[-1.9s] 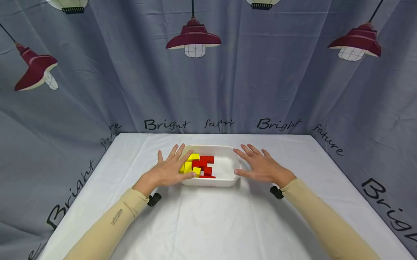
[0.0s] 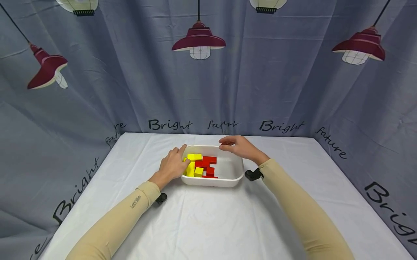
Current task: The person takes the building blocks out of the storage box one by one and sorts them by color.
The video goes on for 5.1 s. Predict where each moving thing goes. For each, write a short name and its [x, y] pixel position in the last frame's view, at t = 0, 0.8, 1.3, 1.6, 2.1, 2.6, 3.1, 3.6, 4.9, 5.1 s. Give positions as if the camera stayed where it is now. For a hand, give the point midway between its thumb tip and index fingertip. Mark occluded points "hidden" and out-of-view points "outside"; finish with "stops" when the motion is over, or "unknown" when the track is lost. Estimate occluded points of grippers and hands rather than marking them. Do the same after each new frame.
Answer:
red rectangular block: [210, 160] [210, 160] [210, 160] [210, 160] [209, 160] [209, 161] [209, 161] [209, 161] [214, 156] [217, 151]
right hand: [224, 145] [217, 148] [218, 153] [218, 154] [217, 159] [217, 162] [218, 164] [218, 164] [223, 159] [227, 154]

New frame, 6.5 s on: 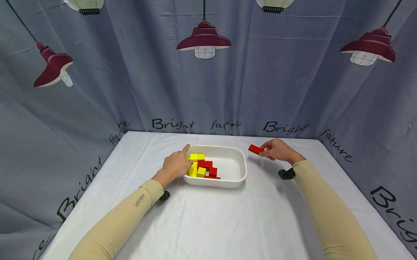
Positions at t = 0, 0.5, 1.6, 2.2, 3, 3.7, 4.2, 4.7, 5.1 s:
red rectangular block: [256, 150] [257, 154] [254, 156] [252, 158] stops
right hand: [265, 153] [266, 155] [263, 157] [261, 159] [259, 160] [260, 159] [260, 156] [253, 151] [256, 156]

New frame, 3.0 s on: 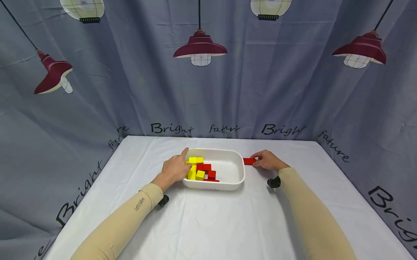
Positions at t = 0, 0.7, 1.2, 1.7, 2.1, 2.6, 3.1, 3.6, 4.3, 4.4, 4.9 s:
right hand: [257, 162] [259, 161] [258, 158] [251, 153] [254, 158] [258, 160] [260, 160] [260, 156] [259, 154] [258, 154] [252, 149]

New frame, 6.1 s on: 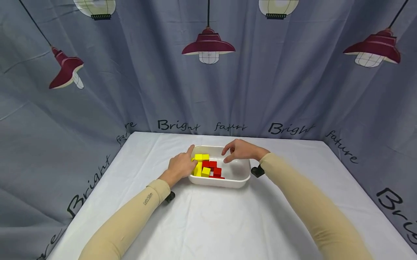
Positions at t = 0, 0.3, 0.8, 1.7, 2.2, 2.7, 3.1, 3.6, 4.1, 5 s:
red cube block: [218, 172] [218, 172] [217, 171] [217, 171] [218, 169] [220, 165] [226, 158] [238, 149] [253, 144] [270, 151]
right hand: [228, 159] [224, 163] [223, 170] [225, 172] [225, 169] [227, 164] [234, 158] [246, 149] [261, 145] [279, 152]

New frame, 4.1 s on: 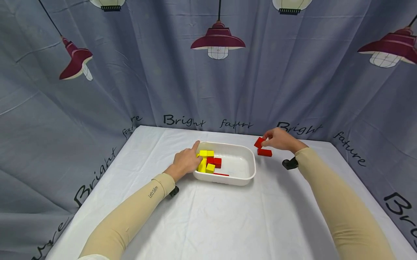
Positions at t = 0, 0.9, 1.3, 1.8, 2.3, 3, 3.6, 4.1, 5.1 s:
red cube block: [260, 143] [277, 150] [278, 152] stops
right hand: [267, 144] [285, 152] [288, 154] [286, 155] [286, 155] [276, 149] [252, 153] [239, 159] [235, 175]

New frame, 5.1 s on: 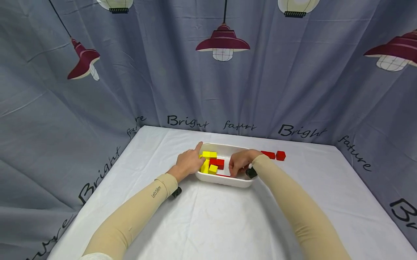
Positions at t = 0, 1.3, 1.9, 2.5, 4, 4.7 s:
red rectangular block: [224, 176] [225, 172] [229, 169] [244, 158] [285, 154] [294, 155]
right hand: [237, 177] [235, 173] [240, 170] [255, 159] [294, 156] [305, 157]

